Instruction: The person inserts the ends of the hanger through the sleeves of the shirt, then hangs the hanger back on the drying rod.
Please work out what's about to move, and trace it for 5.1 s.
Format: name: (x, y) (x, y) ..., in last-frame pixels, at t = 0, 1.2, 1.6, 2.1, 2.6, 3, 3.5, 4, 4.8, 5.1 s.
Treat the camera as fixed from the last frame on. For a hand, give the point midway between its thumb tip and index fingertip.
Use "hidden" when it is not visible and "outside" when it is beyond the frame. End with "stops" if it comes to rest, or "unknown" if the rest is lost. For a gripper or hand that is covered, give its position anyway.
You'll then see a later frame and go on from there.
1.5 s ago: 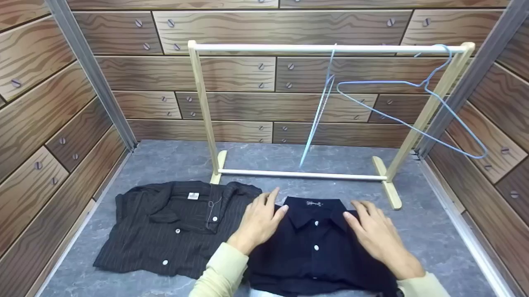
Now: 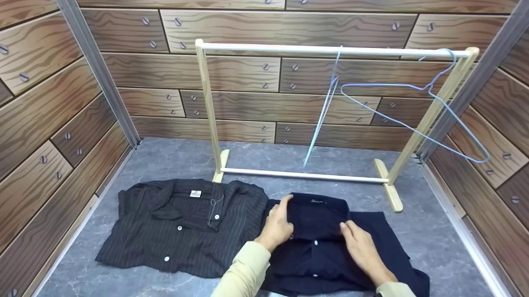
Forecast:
left hand: (295, 212) (291, 210) (288, 230) (285, 228) stops
right hand: (347, 229) (360, 230) (365, 235) (366, 215) (346, 172) (329, 136) (330, 110) (314, 115) (335, 109) (347, 111)

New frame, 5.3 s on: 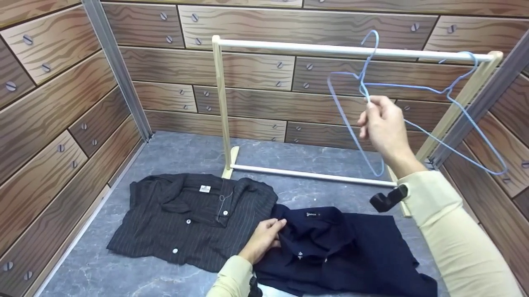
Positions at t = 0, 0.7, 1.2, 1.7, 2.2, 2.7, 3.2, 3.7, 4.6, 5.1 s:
light blue wire hanger: (358, 110) (355, 138) (347, 186) (358, 215) (376, 222) (358, 227) (338, 225) (334, 228) (322, 223) (318, 219)
left hand: (291, 227) (291, 228) (291, 229) (295, 228) (296, 216) (310, 210) (328, 206) (336, 214) (331, 210) (324, 205)
right hand: (368, 108) (374, 155) (379, 188) (381, 202) (405, 208) (385, 216) (363, 218) (359, 224) (389, 214) (426, 218)

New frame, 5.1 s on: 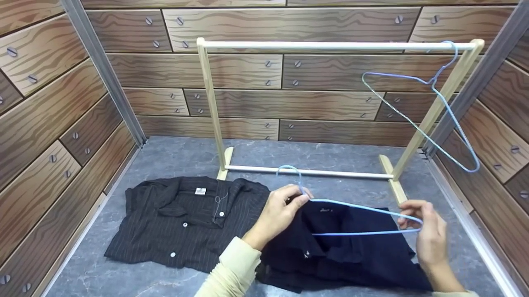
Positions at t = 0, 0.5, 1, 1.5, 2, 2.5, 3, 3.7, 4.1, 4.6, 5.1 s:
navy blue button-up shirt: (331, 253) (331, 253) (331, 253) (335, 251) (338, 250) (341, 250) (340, 250) (339, 250) (336, 247) stops
light blue wire hanger: (312, 214) (313, 217) (311, 215) (308, 214) (307, 215) (312, 217) (314, 216) (310, 216) (302, 210) (308, 214) (319, 215)
left hand: (317, 200) (320, 202) (318, 202) (309, 201) (306, 206) (311, 212) (315, 212) (308, 203) (305, 197) (312, 200) (329, 200)
right hand: (417, 207) (363, 226) (362, 230) (389, 214) (398, 212) (404, 213) (408, 215) (406, 212) (404, 211) (399, 211) (374, 209)

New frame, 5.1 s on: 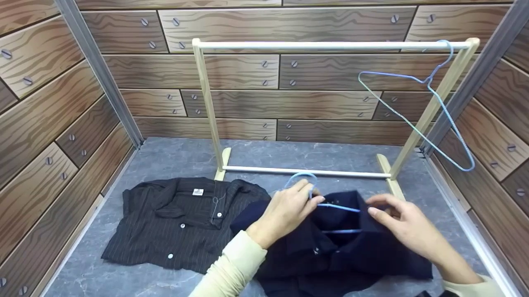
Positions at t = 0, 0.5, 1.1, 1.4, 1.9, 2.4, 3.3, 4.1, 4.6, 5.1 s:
navy blue button-up shirt: (331, 249) (330, 251) (327, 252) (328, 254) (327, 250) (330, 247) (324, 232) (346, 202) (381, 181) (383, 179)
light blue wire hanger: (317, 214) (322, 218) (328, 219) (334, 222) (335, 215) (337, 208) (316, 180) (355, 129) (410, 75) (410, 72)
left hand: (326, 200) (332, 203) (341, 207) (346, 211) (327, 202) (327, 195) (312, 167) (293, 151) (277, 177) (254, 202)
right hand: (371, 209) (363, 215) (346, 216) (343, 220) (362, 206) (365, 202) (385, 194) (431, 159) (475, 120) (468, 105)

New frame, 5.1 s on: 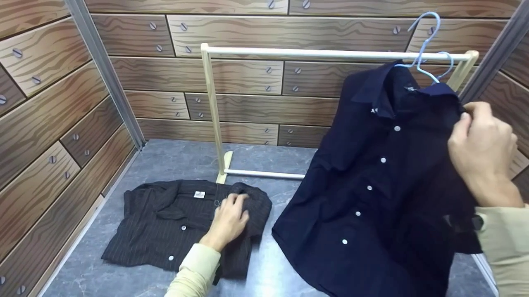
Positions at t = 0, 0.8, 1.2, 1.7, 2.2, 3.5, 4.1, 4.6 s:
navy blue button-up shirt: (384, 186) (381, 196) (379, 194) (375, 192) (374, 183) (383, 186) stops
light blue wire hanger: (412, 82) (403, 101) (402, 105) (398, 104) (406, 93) (398, 102) stops
dark gray pinstriped shirt: (186, 227) (186, 228) (190, 231) (197, 240) (208, 248) (247, 253) stops
left hand: (256, 206) (241, 220) (244, 223) (253, 228) (262, 234) (292, 237) (271, 224) (234, 220)
right hand: (468, 115) (447, 134) (442, 145) (430, 146) (439, 131) (359, 186) (298, 230) (281, 243)

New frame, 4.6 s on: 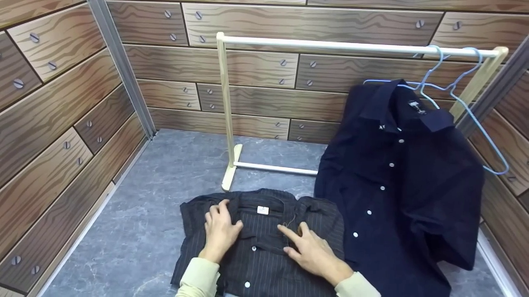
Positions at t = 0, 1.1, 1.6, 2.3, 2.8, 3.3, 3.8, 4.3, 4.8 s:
dark gray pinstriped shirt: (260, 247) (281, 247) (287, 246) stops
left hand: (242, 213) (263, 224) (256, 212) (262, 210) (259, 207) (260, 207) (253, 202) (255, 215) (253, 217)
right hand: (289, 238) (326, 233) (349, 226) (350, 227) (349, 229) (337, 235) (343, 231) (348, 231) (353, 224)

